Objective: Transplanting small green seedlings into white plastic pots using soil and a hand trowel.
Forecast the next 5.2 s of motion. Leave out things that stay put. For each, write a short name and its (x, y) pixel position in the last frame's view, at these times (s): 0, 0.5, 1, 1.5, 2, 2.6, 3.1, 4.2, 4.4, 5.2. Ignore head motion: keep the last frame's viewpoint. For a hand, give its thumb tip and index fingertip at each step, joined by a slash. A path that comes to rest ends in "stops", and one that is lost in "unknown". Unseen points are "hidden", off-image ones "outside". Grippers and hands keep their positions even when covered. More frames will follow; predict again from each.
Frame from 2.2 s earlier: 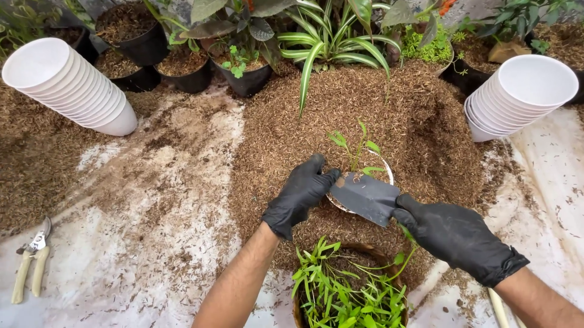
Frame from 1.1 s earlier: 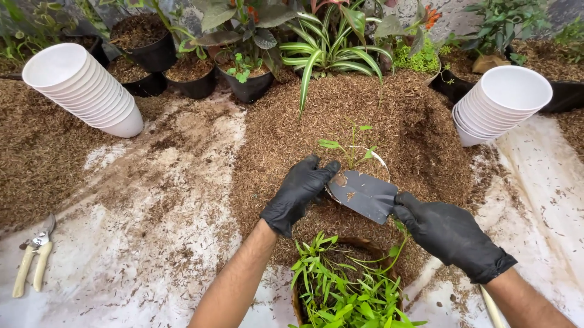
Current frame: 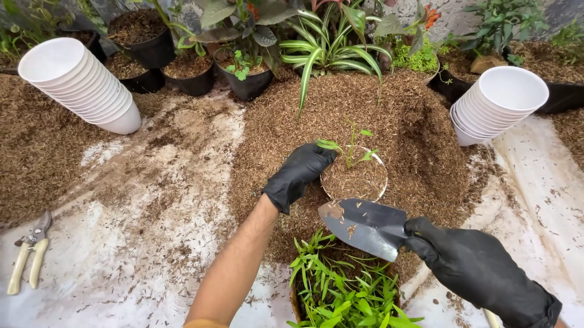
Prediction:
dark metal hand trowel: (374, 229) (365, 196) (364, 196) (370, 217) (368, 212) (368, 200) (368, 209) (369, 199) stops
left hand: (340, 151)/(340, 155) (337, 162)/(341, 170) (339, 163)/(320, 155) (337, 155)/(334, 160) (327, 163)/(331, 177) (344, 168)/(337, 166) (340, 152)/(332, 159) (343, 167)/(331, 158) (342, 167)/(334, 166) (337, 169)/(341, 175)
right hand: (411, 247)/(405, 229) (387, 214)/(386, 198) (384, 210)/(385, 200) (398, 238)/(394, 224) (398, 236)/(389, 213) (393, 216)/(388, 201) (394, 227)/(385, 212) (389, 212)/(387, 205) (389, 213)/(380, 200) (397, 214)/(395, 202)

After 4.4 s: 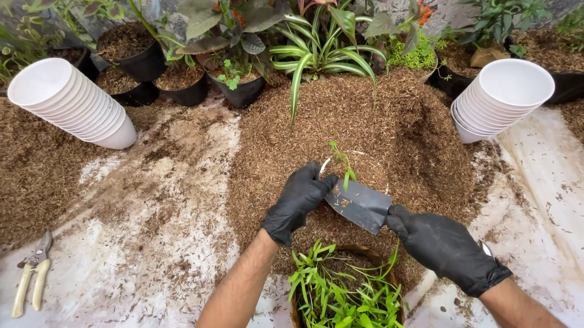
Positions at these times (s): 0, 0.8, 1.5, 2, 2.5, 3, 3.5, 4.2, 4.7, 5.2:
dark metal hand trowel: (366, 206) (368, 204) (368, 206) (373, 217) (371, 216) (371, 208) (371, 208) (368, 216) (368, 208) (369, 206)
left hand: (337, 175)/(330, 173) (330, 180)/(335, 185) (337, 174)/(321, 179) (336, 168)/(320, 174) (329, 182)/(325, 182) (340, 169)/(321, 174) (342, 175)/(325, 160) (337, 161)/(327, 175) (341, 176)/(325, 163) (342, 173)/(327, 160)
right hand: (387, 221)/(379, 207) (395, 222)/(394, 208) (389, 225)/(389, 213) (401, 241)/(398, 225) (395, 239)/(395, 226) (395, 230)/(397, 218) (394, 229)/(389, 213) (395, 240)/(393, 219) (389, 229)/(390, 215) (387, 225)/(389, 218)

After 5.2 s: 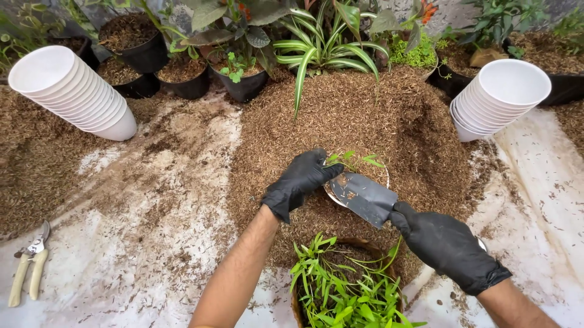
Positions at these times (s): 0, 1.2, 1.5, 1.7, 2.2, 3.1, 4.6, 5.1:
left hand: (345, 166)/(329, 154) (340, 162)/(331, 168) (340, 160)/(323, 151) (342, 162)/(328, 158) (333, 164)/(323, 176) (340, 160)/(322, 154) (336, 156)/(332, 171) (339, 164)/(325, 157)
right hand: (389, 217)/(390, 211) (387, 213)/(389, 203) (386, 205)/(374, 195) (389, 210)/(376, 195) (393, 220)/(387, 204) (386, 213)/(375, 182) (371, 226)/(367, 195) (363, 223)/(359, 192)

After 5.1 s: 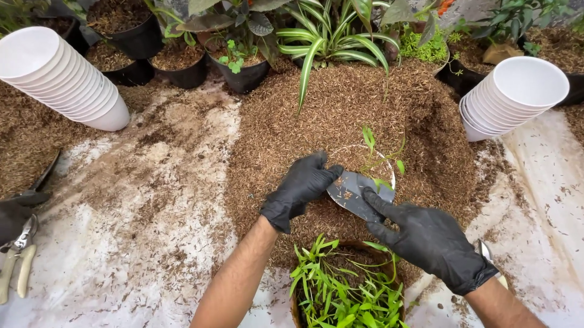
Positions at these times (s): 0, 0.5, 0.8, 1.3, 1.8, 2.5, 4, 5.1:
dark metal hand trowel: (367, 198) (367, 208) (371, 207) (368, 201) (370, 201) (372, 203) (374, 205) (378, 208)
left hand: (345, 166)/(329, 157) (342, 154)/(331, 166) (336, 169)/(336, 181) (341, 165)/(329, 168) (348, 154)/(342, 157) (344, 166)/(327, 169) (347, 168)/(330, 158) (333, 176)/(328, 183)
right hand: (369, 229)/(365, 196) (370, 241)/(367, 205) (375, 245)/(372, 204) (369, 233)/(368, 196) (372, 236)/(369, 198) (370, 239)/(372, 194) (377, 234)/(375, 197) (380, 237)/(377, 201)

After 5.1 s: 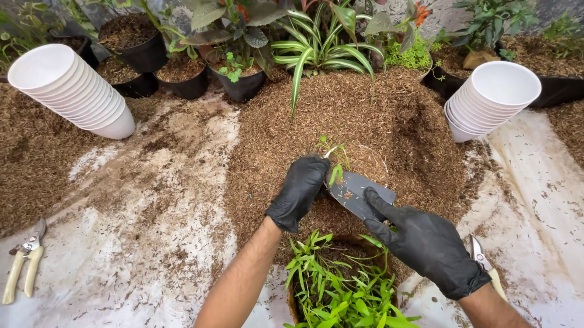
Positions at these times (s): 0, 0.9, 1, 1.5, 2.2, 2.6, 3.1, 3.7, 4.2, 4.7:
left hand: (325, 171)/(320, 176) (338, 153)/(329, 159) (333, 160)/(325, 168) (340, 161)/(327, 170) (340, 157)/(334, 154) (329, 168)/(330, 175) (339, 169)/(324, 158) (341, 151)/(331, 158) (338, 161)/(329, 172) (339, 163)/(327, 168)
right hand: (369, 224)/(367, 192) (368, 225)/(363, 193) (369, 234)/(365, 199) (364, 221)/(362, 189) (368, 232)/(364, 199) (370, 231)/(368, 194) (362, 225)/(362, 192) (366, 239)/(363, 202) (365, 222)/(363, 190) (362, 220)/(361, 190)

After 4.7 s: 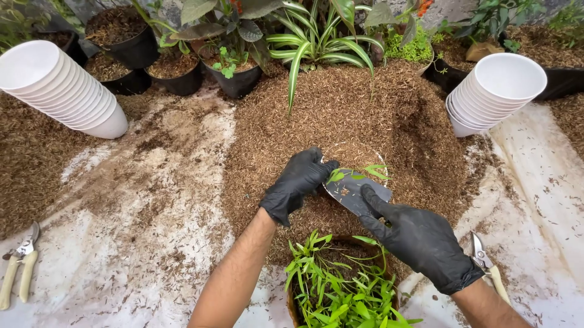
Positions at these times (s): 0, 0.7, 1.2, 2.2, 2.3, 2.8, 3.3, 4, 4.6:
dark metal hand trowel: (363, 194) (364, 196) (360, 190) (362, 194) (362, 193) (359, 191) (361, 198) (359, 193) (362, 206)
left hand: (338, 162)/(326, 167) (328, 165)/(324, 173) (335, 157)/(330, 157) (334, 152)/(324, 170) (338, 159)/(327, 165) (340, 143)/(328, 157) (333, 165)/(323, 177) (335, 158)/(324, 156) (329, 155)/(318, 165)
right hand: (362, 221)/(361, 189) (369, 224)/(367, 191) (361, 216)/(361, 191) (365, 222)/(364, 193) (364, 221)/(364, 191) (361, 215)/(365, 193) (369, 227)/(366, 190) (360, 219)/(359, 187) (365, 240)/(363, 199)

